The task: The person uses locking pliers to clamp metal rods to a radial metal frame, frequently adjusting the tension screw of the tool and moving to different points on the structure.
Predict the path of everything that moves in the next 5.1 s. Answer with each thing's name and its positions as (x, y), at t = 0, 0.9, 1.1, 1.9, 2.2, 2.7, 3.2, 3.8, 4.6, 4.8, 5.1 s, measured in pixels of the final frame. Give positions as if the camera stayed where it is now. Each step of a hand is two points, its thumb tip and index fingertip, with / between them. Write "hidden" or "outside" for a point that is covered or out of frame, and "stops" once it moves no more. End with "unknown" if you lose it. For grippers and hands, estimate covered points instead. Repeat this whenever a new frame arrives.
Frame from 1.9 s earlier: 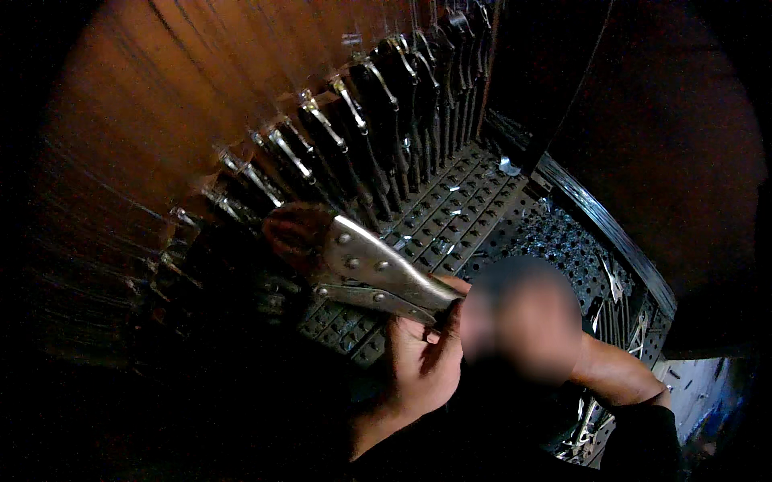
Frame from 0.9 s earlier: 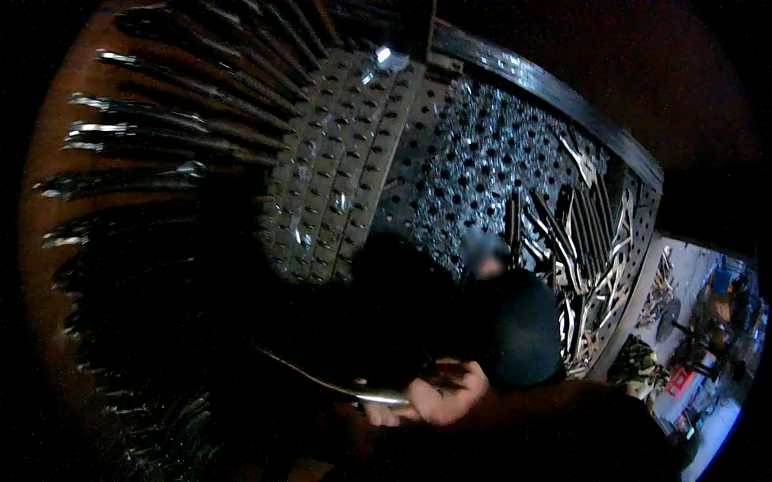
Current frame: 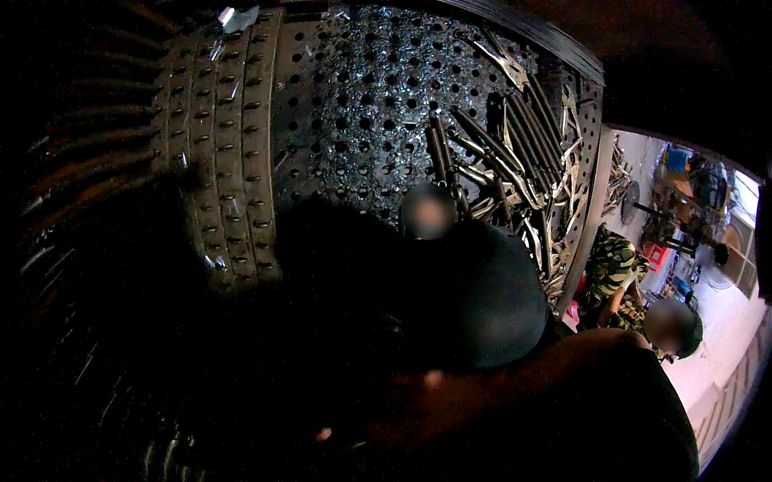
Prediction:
silver locking pliers: (288, 436) (215, 374) (209, 386) hidden hidden hidden hidden hidden hidden hidden hidden
left hand: (280, 373)/(297, 341) (304, 456)/(309, 322) (325, 412)/(310, 349) (110, 381)/(92, 279) unknown
right hand: (394, 435)/(369, 424) (402, 378)/(416, 355) (403, 381)/(412, 366) (294, 467)/(62, 263) unknown

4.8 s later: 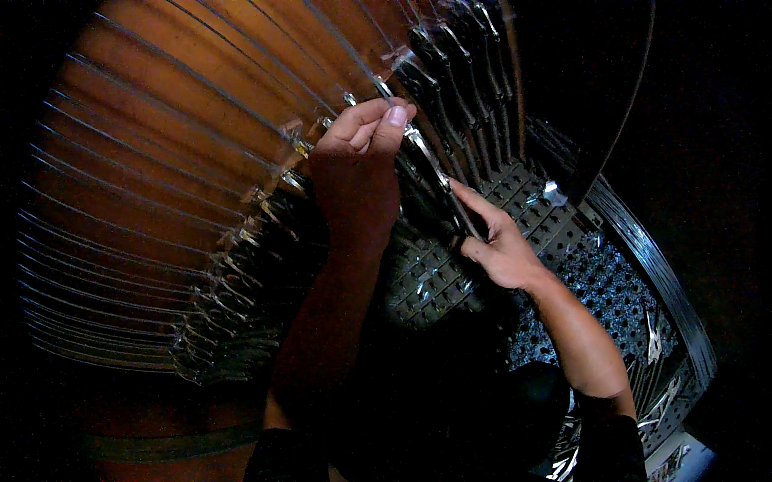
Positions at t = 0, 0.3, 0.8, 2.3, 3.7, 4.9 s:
silver locking pliers: (439, 176) (437, 176) (441, 180) (406, 160) (380, 143) (380, 143)
locking pliers with yellow-stained jaws: (654, 342) (654, 342) (654, 342) (654, 342) hidden (496, 246)
thin metal rod: (341, 43) (340, 48) (350, 50) (283, 24) (283, 24) hidden
left hand: (396, 109)/(396, 107) (392, 113)/(395, 113) (402, 116)/(394, 113) (477, 206)/(466, 202) (445, 215)/(412, 191) (469, 338)/(470, 272)
right hand: (467, 245)/(447, 180) (468, 247)/(447, 181) (464, 239)/(448, 181) (445, 229)/(444, 200) (604, 321)/(616, 299) (461, 363)/(497, 325)

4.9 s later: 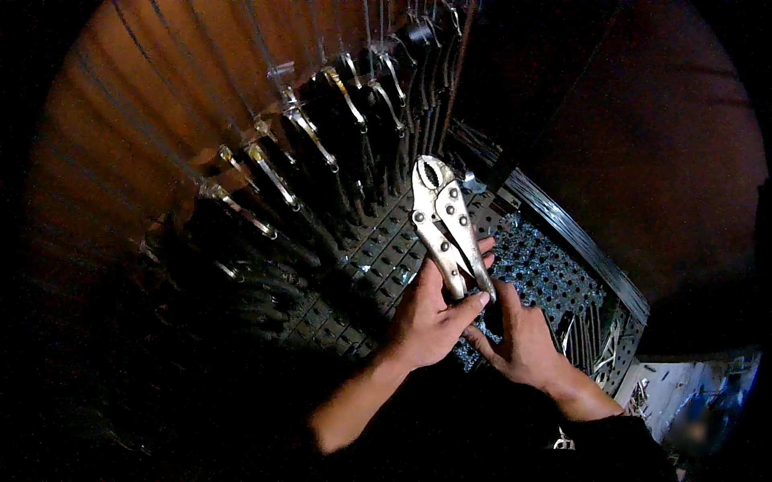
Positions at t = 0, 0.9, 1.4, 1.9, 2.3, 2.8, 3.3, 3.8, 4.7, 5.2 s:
locking pliers with yellow-stained jaws: (446, 227) (468, 212) (459, 207) (446, 203) (439, 227) (444, 243) (459, 225) (444, 217) (478, 247) (488, 235)
left hand: (484, 296)/(468, 234) (492, 277)/(480, 277) (486, 264)/(484, 235) (482, 255)/(486, 219) (471, 246)/(479, 273) (487, 288)/(483, 290) (476, 290)/(482, 281) (476, 273)/(486, 254) (502, 293)/(496, 285) (496, 285)/(488, 290)
right hand: (468, 332)/(493, 285) (522, 276)/(516, 276) (508, 280)/(506, 272) (523, 287)/(513, 317) (499, 318)/(482, 332) (495, 332)/(497, 340) (521, 311)/(511, 336) (492, 313)/(481, 326) (506, 315)/(508, 321) (518, 313)/(508, 328)

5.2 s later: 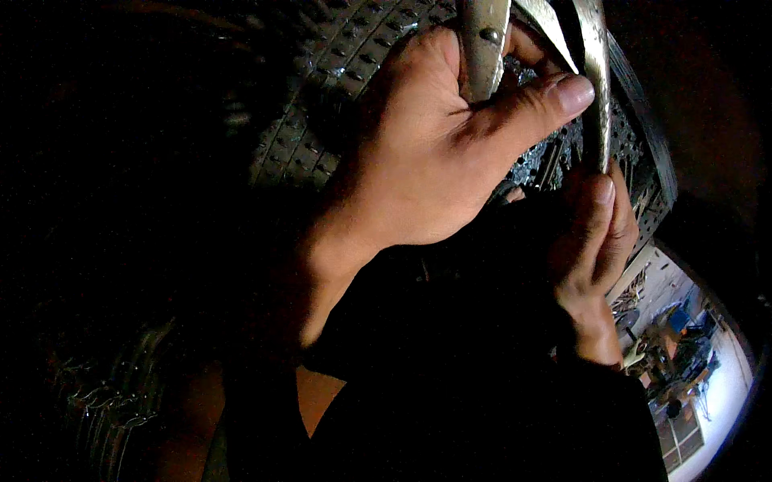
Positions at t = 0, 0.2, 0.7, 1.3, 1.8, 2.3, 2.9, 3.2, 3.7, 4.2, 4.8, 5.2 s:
locking pliers with yellow-stained jaws: (537, 24) (534, 5) (493, 105) hidden hidden (436, 125) outside (610, 13) outside outside (521, 9) outside
silver locking pliers: hidden hidden hidden (537, 122) (545, 115) (557, 115) stops
left hand: (614, 124)/(583, 127) (560, 116)/(550, 111) (497, 156)/(479, 116) (433, 200)/(403, 181) (435, 209)/(401, 196) (473, 146)/(425, 131) (688, 151)/(607, 34) (665, 203)/(687, 143) (645, 68)/(606, 117) (607, 111)/(592, 85) (573, 134)/(567, 116) (565, 148)/(557, 115)
right hand: (603, 179)/(569, 192) (608, 174)/(575, 225) (634, 156)/(607, 135) (530, 129)/(532, 130) (528, 137)/(530, 124) (520, 179)/(503, 160) (630, 144)/(619, 124) (661, 226)/(657, 191) (572, 182)/(559, 156) (555, 165)/(564, 151) (555, 188)/(565, 194) (592, 192)/(566, 221)

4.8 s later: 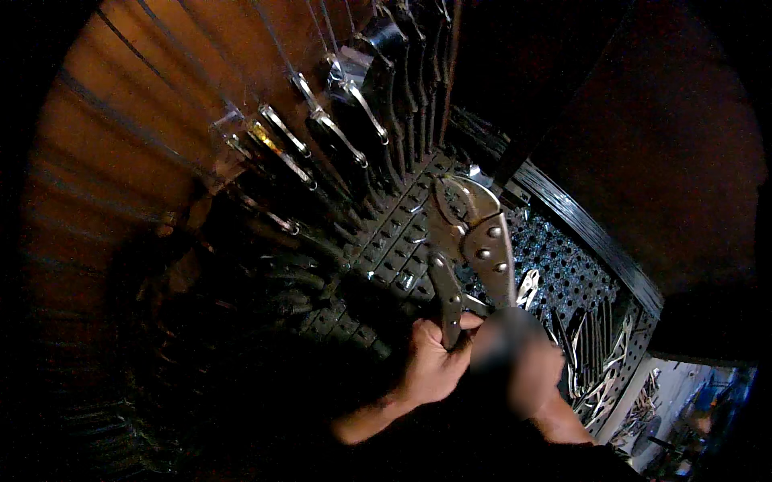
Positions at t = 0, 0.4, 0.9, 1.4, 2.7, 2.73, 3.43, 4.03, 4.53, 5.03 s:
locking pliers with yellow-stained jaws: (475, 251) (430, 253) (431, 257) (381, 262) (467, 308) (467, 309) (451, 311) (453, 282) (496, 197) (482, 179)
left hand: (490, 334)/(490, 323) (481, 344)/(483, 325) (459, 347)/(473, 287) (409, 324)/(411, 291) (475, 351)/(472, 339) (475, 352)/(472, 342) (454, 354)/(450, 326) (491, 297)/(475, 275) (549, 232)/(507, 187) (427, 112)/(357, 65)
right hand: (506, 355)/(515, 357) (508, 358)/(500, 375) (502, 357)/(478, 390) (540, 300)/(530, 284) (526, 314)/(518, 290) (525, 313)/(517, 290) (540, 308)/(522, 268) (513, 290)/(524, 268) (492, 283)/(488, 223) (481, 252)/(464, 214)

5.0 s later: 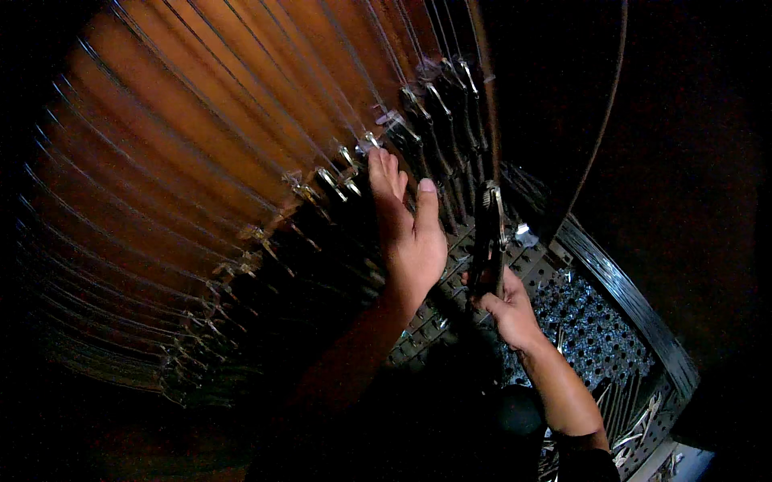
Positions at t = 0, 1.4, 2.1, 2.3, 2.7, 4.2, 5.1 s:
locking pliers with yellow-stained jaws: (491, 239) (461, 220) (433, 204) (435, 205) (434, 203) (433, 203) (433, 196)
thin metal rod: hidden (359, 61) (368, 75) (371, 79) (372, 80) (384, 107) hidden
left hand: (426, 185)/(378, 151) (389, 118)/(390, 112) (395, 142)/(401, 141) (394, 143)/(401, 142) (395, 145)/(399, 144) (465, 245)/(453, 232) (466, 211)/(449, 203)
right hand: (480, 300)/(472, 266) (460, 269)/(460, 240) (438, 258)/(437, 225) (437, 261)/(434, 226) (434, 259)/(433, 226) (435, 252)/(436, 240) (565, 370)/(571, 360)

